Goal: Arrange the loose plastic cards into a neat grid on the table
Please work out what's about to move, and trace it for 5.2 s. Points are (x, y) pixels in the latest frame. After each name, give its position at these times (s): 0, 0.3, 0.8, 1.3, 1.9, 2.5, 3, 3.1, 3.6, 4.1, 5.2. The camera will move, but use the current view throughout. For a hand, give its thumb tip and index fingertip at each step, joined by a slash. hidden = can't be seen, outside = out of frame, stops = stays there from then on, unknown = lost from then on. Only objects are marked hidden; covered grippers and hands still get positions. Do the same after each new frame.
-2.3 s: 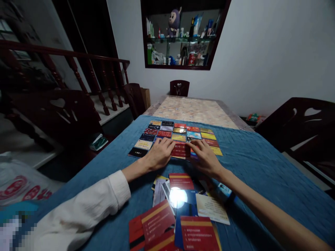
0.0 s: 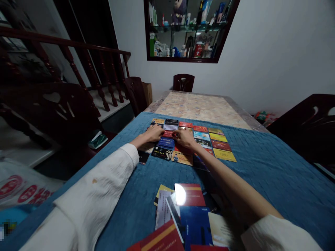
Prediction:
red card with gold stripe: (189, 195) (189, 195) (189, 195) (189, 195) (186, 194) (185, 193) (189, 186) (189, 186) (187, 177) (188, 175) (178, 170)
left hand: (161, 135)/(162, 137) (161, 135)/(162, 137) (162, 136)/(163, 137) (170, 153)/(172, 155) (185, 198)/(187, 190) (182, 204)/(186, 194) (181, 190)/(185, 188) (180, 187)/(184, 186) (175, 178)/(181, 176) (176, 181)/(182, 179) (170, 174)/(178, 167)
right hand: (173, 137)/(172, 135) (174, 137)/(172, 135) (179, 138)/(176, 134) (188, 149)/(186, 150) (196, 199)/(189, 189) (195, 205)/(188, 191) (200, 189)/(190, 186) (200, 187)/(191, 184) (200, 181)/(196, 182) (204, 177)/(199, 176) (183, 173)/(176, 167)

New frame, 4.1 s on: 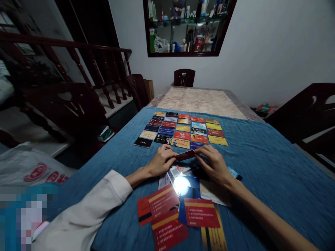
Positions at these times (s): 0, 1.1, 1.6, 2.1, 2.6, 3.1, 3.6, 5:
red card with gold stripe: (185, 155) (176, 152) (178, 154) (178, 153) (176, 152) (177, 148) (171, 132) (169, 124)
left hand: (175, 159)/(180, 158) (170, 154)/(176, 148) (168, 154)/(175, 150) (167, 156)/(175, 147) (168, 160)/(175, 145) (169, 155)/(175, 141) (162, 138)/(167, 127) (163, 127)/(165, 125)
right hand: (196, 154)/(193, 154) (180, 153)/(175, 148) (188, 158)/(182, 151) (186, 158)/(181, 148) (186, 158)/(182, 146) (188, 154)/(183, 143) (180, 138)/(176, 127) (175, 128)/(173, 125)

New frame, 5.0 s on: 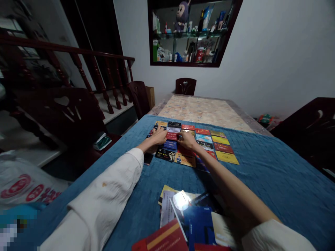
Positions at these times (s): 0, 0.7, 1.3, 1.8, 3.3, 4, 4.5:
red card with gold stripe: (211, 248) (211, 248) (211, 248) (211, 248) (207, 209) (200, 207) (202, 202)
left hand: (165, 139)/(167, 136) (165, 138)/(165, 139) (170, 147)/(173, 144) (188, 184)/(194, 177) (205, 224)/(210, 212) (197, 221)/(195, 209) (196, 210)/(193, 210)
right hand: (178, 140)/(176, 137) (178, 140)/(177, 137) (189, 148)/(185, 144) (204, 177)/(198, 174) (226, 229)/(211, 200) (213, 228)/(202, 200) (215, 216)/(204, 202)

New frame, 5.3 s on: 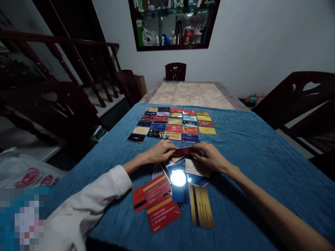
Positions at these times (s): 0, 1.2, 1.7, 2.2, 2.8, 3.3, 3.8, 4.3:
red card with gold stripe: (183, 151) (180, 144) (179, 148) (180, 146) (178, 146) (178, 144) (178, 142) (176, 123)
left hand: (174, 151)/(175, 156) (180, 151)/(184, 146) (176, 150)/(179, 150) (169, 148)/(173, 143) (168, 150)/(173, 142) (170, 152)/(175, 141) (170, 149)/(175, 137) (171, 129)/(174, 121)
right hand: (193, 153)/(190, 155) (193, 145)/(183, 143) (187, 148)/(176, 145) (190, 146)/(185, 144) (189, 150)/(182, 142) (188, 148)/(183, 139) (188, 147)/(183, 137) (185, 129)/(181, 120)

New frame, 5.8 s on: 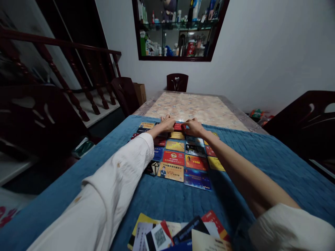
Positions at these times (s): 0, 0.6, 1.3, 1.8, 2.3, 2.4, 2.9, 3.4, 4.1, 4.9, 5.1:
black card with cream back: (210, 243) (210, 243) (210, 243) (210, 243) (210, 243) (210, 243) (210, 243) (207, 245) (208, 226) (200, 202) (200, 201)
left hand: (171, 129)/(174, 129) (170, 131)/(173, 130) (169, 130)/(174, 129) (171, 136)/(175, 136) (179, 178)/(187, 175) (181, 191)/(192, 187) outside/(203, 239) outside/(196, 249) (198, 236)/(193, 241) (186, 212)/(203, 204) (185, 211)/(201, 200)
right hand: (184, 130)/(181, 127) (185, 130)/(180, 129) (186, 131)/(181, 127) (191, 133)/(187, 134) (202, 171)/(199, 170) (205, 182)/(201, 180) (222, 232)/(213, 221) outside/(216, 250) outside/(216, 241) (224, 220)/(207, 203) (222, 218)/(206, 203)

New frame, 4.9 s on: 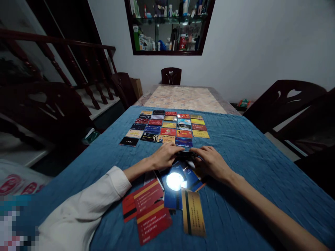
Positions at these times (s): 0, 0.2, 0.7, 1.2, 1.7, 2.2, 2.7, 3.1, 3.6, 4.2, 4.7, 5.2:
black card with cream back: (185, 155) (185, 154) (185, 155) (185, 153) (185, 151) (165, 145) (152, 138) (150, 138) (151, 138) (151, 137) (151, 137) hidden
left hand: (175, 156)/(185, 151) (174, 156)/(185, 149) (174, 156)/(183, 149) (173, 154)/(183, 147) (175, 158)/(181, 145) (156, 151)/(162, 139) (143, 141)/(147, 135) (141, 141)/(146, 136) (142, 142)/(147, 138) (143, 141)/(147, 139) (143, 141)/(148, 139) (156, 150)/(161, 149)
right hand: (197, 158)/(188, 151) (196, 157)/(187, 152) (196, 158)/(186, 148) (193, 157)/(189, 146) (190, 156)/(188, 144) (171, 152)/(171, 139) (158, 144)/(157, 137) (155, 143)/(156, 138) (155, 143)/(156, 139) (154, 142)/(156, 139) (154, 142)/(156, 140) (161, 138)/(162, 137)

